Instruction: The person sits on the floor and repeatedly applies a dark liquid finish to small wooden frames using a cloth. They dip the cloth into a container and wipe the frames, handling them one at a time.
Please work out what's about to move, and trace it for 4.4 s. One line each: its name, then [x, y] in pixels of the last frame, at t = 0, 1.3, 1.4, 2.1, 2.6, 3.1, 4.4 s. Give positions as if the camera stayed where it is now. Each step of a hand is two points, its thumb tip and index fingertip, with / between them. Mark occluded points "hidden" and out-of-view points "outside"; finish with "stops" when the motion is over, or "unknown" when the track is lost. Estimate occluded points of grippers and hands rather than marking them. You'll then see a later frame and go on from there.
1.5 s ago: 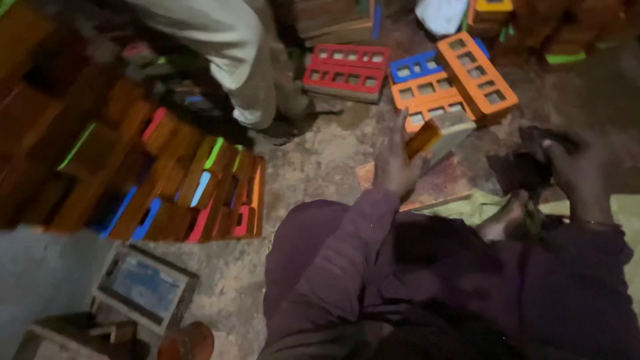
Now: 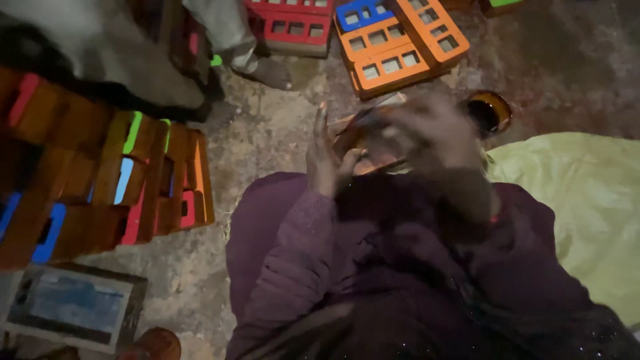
dark staining cloth: [385, 128] [438, 114] [456, 106] [457, 95] [459, 94] [471, 91] [480, 95]
red-faced wooden frame: [362, 135] [347, 121] [346, 121] [344, 121] [343, 122] [341, 121] [348, 131]
left hand: [356, 149]/[319, 107] [336, 139]/[290, 101] [335, 134]/[284, 93] [333, 104]/[313, 51] [335, 105]/[312, 52] [334, 103]/[312, 57] [317, 168]/[295, 140]
right hand: [397, 140]/[392, 119] [447, 109]/[448, 93] [461, 96]/[464, 80] [465, 91]/[469, 79] [465, 87]/[471, 75] [479, 83]/[494, 70] [485, 88]/[501, 63]

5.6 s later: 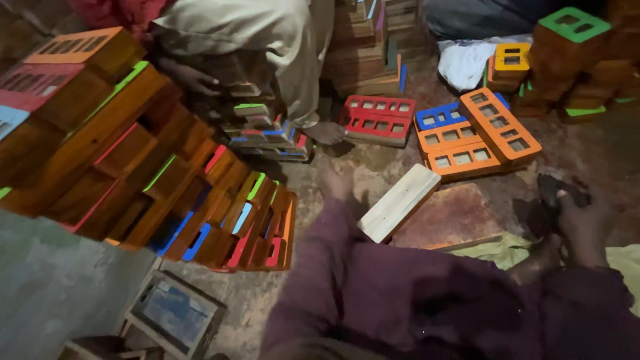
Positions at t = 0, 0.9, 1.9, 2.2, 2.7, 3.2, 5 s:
red-faced wooden frame: [400, 202] [400, 202] [409, 199] [407, 198] [405, 196] [388, 196] [388, 190]
left hand: [347, 163]/[330, 152] [361, 108]/[342, 83] [419, 224]/[398, 198] [418, 222]/[401, 196] [400, 221]/[386, 182] [404, 207]/[389, 184] [280, 54]/[256, 32]
right hand: [560, 190]/[577, 176] [555, 186]/[570, 174] [571, 198]/[575, 186] [558, 186]/[563, 177] [551, 182]/[559, 173] [552, 184]/[559, 174] [551, 197]/[560, 188]

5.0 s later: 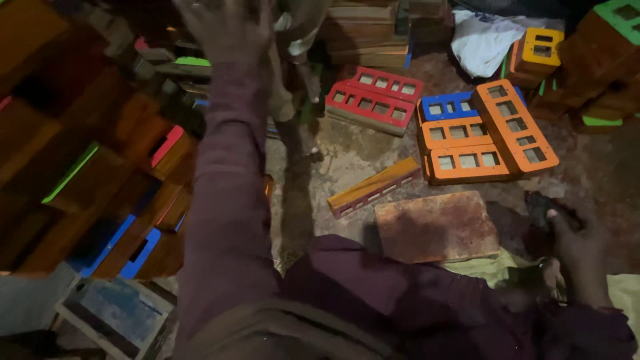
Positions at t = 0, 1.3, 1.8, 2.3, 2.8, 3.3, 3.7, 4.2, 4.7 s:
dark staining cloth: [543, 211] [564, 213] [553, 217] [554, 206] [577, 233] [528, 242] [540, 212] [502, 211] [525, 202]
red-faced wooden frame: [374, 187] [374, 187] [378, 181] [412, 150] [458, 214] [462, 217] [462, 223] [447, 212] [451, 208]
left hand: outside [371, 218]/[356, 188] [382, 188]/[370, 153] [396, 169]/[376, 137] [429, 231]/[412, 193] [429, 232]/[416, 195] [428, 236]/[421, 201] [410, 228]/[399, 198] [454, 191]/[460, 138]
right hand: [550, 213]/[560, 204] [569, 212]/[580, 202] [564, 218]/[571, 207] [561, 205]/[569, 198] [576, 237]/[586, 220] [531, 258]/[530, 229] [545, 212]/[548, 194] [504, 213]/[500, 196] [531, 198]/[537, 185]

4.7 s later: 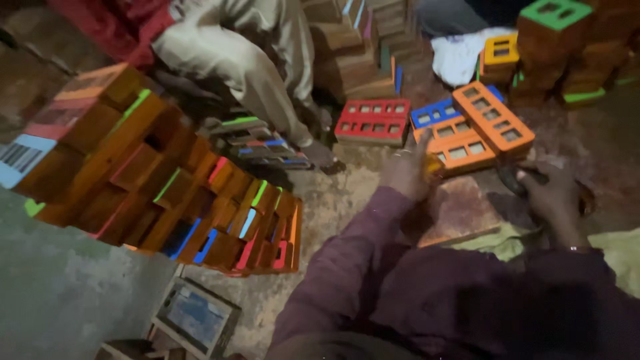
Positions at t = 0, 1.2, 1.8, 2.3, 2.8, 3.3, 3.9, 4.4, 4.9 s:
dark staining cloth: [516, 179] [401, 216] [455, 198] [487, 200] [459, 195] [468, 184] [427, 194] [509, 201] [532, 190]
red-faced wooden frame: [425, 185] [438, 202] [425, 212] [426, 201] [433, 205] [421, 198] [390, 199] [357, 181] [400, 155]
left hand: [435, 176]/[425, 132] [393, 232]/[374, 188] [402, 233]/[396, 189] [460, 199]/[451, 152] [424, 219]/[394, 181] [399, 215]/[389, 191] [344, 208]/[345, 187] [312, 194]/[321, 183] [346, 156]/[354, 157]
right hand: [519, 174]/[523, 162] [427, 225]/[418, 211] [454, 205]/[449, 197] [488, 196]/[491, 195] [462, 196]/[463, 177] [471, 189]/[472, 175] [438, 202]/[437, 184] [514, 197]/[520, 182] [540, 188]/[544, 179]

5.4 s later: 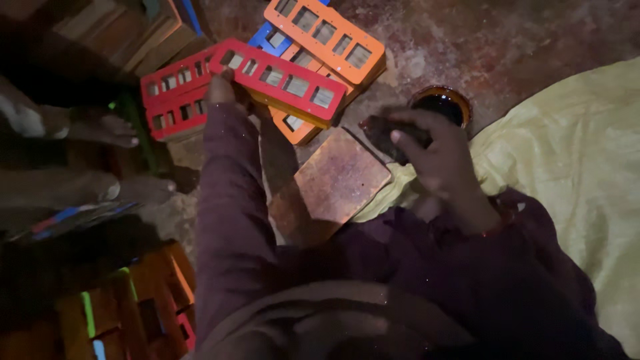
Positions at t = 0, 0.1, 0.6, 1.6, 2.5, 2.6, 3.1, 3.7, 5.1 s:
dark staining cloth: [390, 136] [388, 139] [394, 145] [441, 100] [436, 104] [434, 95] [441, 94] [413, 117] [383, 124]
red-faced wooden frame: [279, 82] [285, 74] [289, 69] stops
red-faced wooden frame: [190, 113] [190, 113] [190, 112] [161, 134] [321, 178] [323, 174] [321, 175] [330, 176] [323, 183]
left hand: [228, 61]/[233, 54] [234, 54]/[241, 49] [231, 95]/[221, 92] [183, 131]/[146, 117] [293, 206]/[283, 195] [298, 202]/[283, 191] [303, 199]/[293, 195] [212, 190]/[222, 189] [351, 164]/[322, 136]
right hand: [395, 136]/[396, 118] [393, 138]/[395, 120] [395, 144]/[392, 125] [447, 93]/[451, 85] [422, 85]/[439, 68] [418, 82]/[437, 64] [420, 76]/[436, 54] [402, 108]/[396, 91] [382, 118]/[383, 106]

